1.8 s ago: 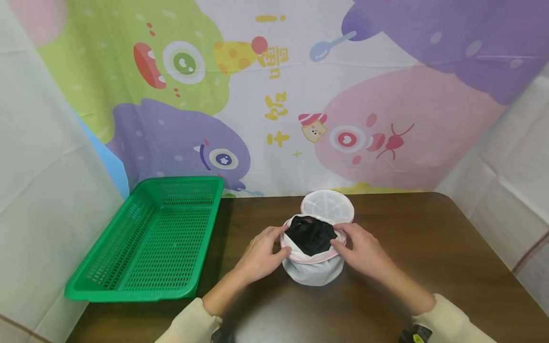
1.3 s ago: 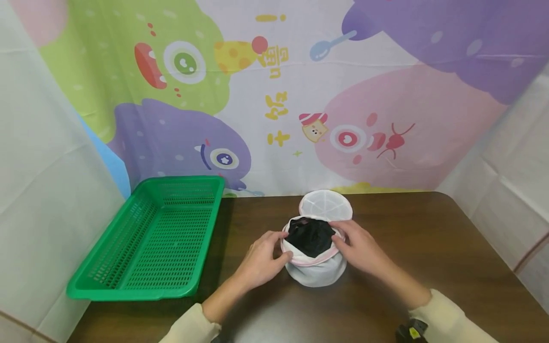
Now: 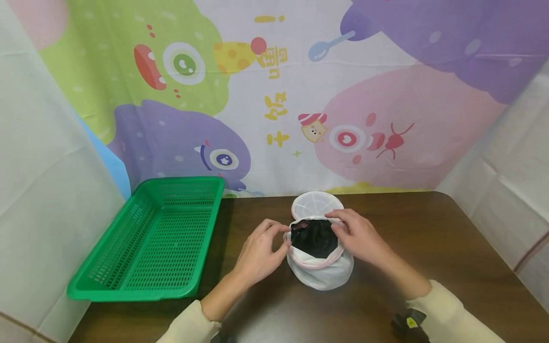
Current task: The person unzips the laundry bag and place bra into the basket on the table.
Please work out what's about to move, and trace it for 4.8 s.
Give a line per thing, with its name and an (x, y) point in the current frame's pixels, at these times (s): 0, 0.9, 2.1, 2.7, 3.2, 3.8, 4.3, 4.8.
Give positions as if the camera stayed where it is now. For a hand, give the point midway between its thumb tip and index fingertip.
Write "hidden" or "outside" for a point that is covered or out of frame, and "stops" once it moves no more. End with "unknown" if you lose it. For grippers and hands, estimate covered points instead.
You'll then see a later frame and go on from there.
left hand: (286, 233) (300, 226) (299, 236) (300, 237) (301, 239) (300, 242) (294, 236) (299, 233)
right hand: (324, 219) (334, 224) (329, 235) (330, 234) (333, 233) stops

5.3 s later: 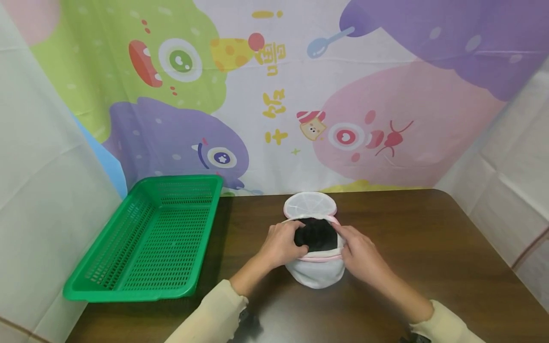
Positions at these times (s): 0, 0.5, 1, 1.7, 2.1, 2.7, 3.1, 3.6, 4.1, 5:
black bra: (316, 235) (315, 236) (309, 232) (311, 231) (312, 237) (312, 237) (309, 235) (302, 230) (298, 228) (290, 223)
left hand: (302, 234) (299, 235) (289, 231) (303, 221) (301, 228) (298, 226) (293, 223) (284, 219) (280, 216) (272, 210)

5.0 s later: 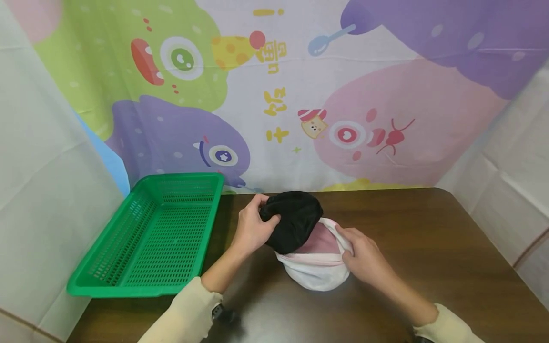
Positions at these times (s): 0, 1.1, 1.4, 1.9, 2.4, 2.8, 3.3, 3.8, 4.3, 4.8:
black bra: (291, 221) (277, 229) (271, 229) (263, 225) (252, 219) (241, 213) (226, 205) (214, 202) (207, 196) (197, 192)
left hand: (273, 208) (260, 214) (256, 214) (249, 210) (240, 204) (229, 200) (216, 195) (204, 190) (197, 186) (185, 183)

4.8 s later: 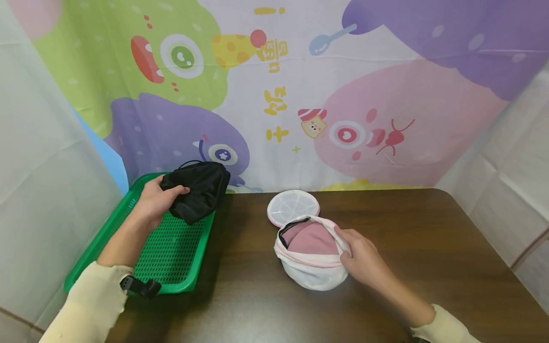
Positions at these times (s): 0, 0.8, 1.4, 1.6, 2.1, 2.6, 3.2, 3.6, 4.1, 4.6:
black bra: (196, 191) (185, 187) (178, 189) (177, 191) (173, 193) (176, 197) (180, 202) (182, 204) (185, 210) (185, 214)
left hand: (184, 181) (170, 179) (161, 182) (160, 183) (157, 187) (159, 189) (163, 192) (166, 193) (172, 197) (174, 200)

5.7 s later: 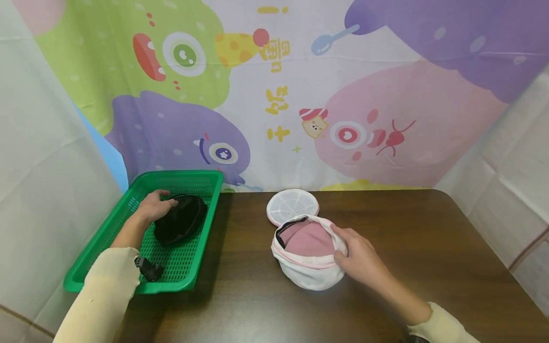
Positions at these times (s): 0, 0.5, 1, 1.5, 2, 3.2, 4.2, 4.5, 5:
left hand: (176, 195) (174, 190) (175, 185) (185, 179) (200, 181) (239, 195) (262, 212) (267, 215) (276, 224)

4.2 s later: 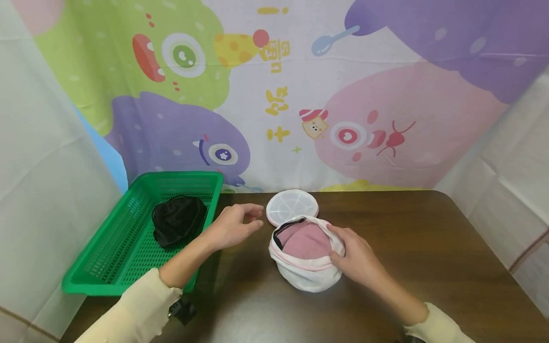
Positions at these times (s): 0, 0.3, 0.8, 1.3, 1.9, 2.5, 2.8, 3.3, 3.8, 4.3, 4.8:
left hand: (262, 213) (267, 216) (276, 225) (279, 229) (277, 229) (280, 232) (282, 236) (285, 235) (290, 244) (291, 239) (284, 235)

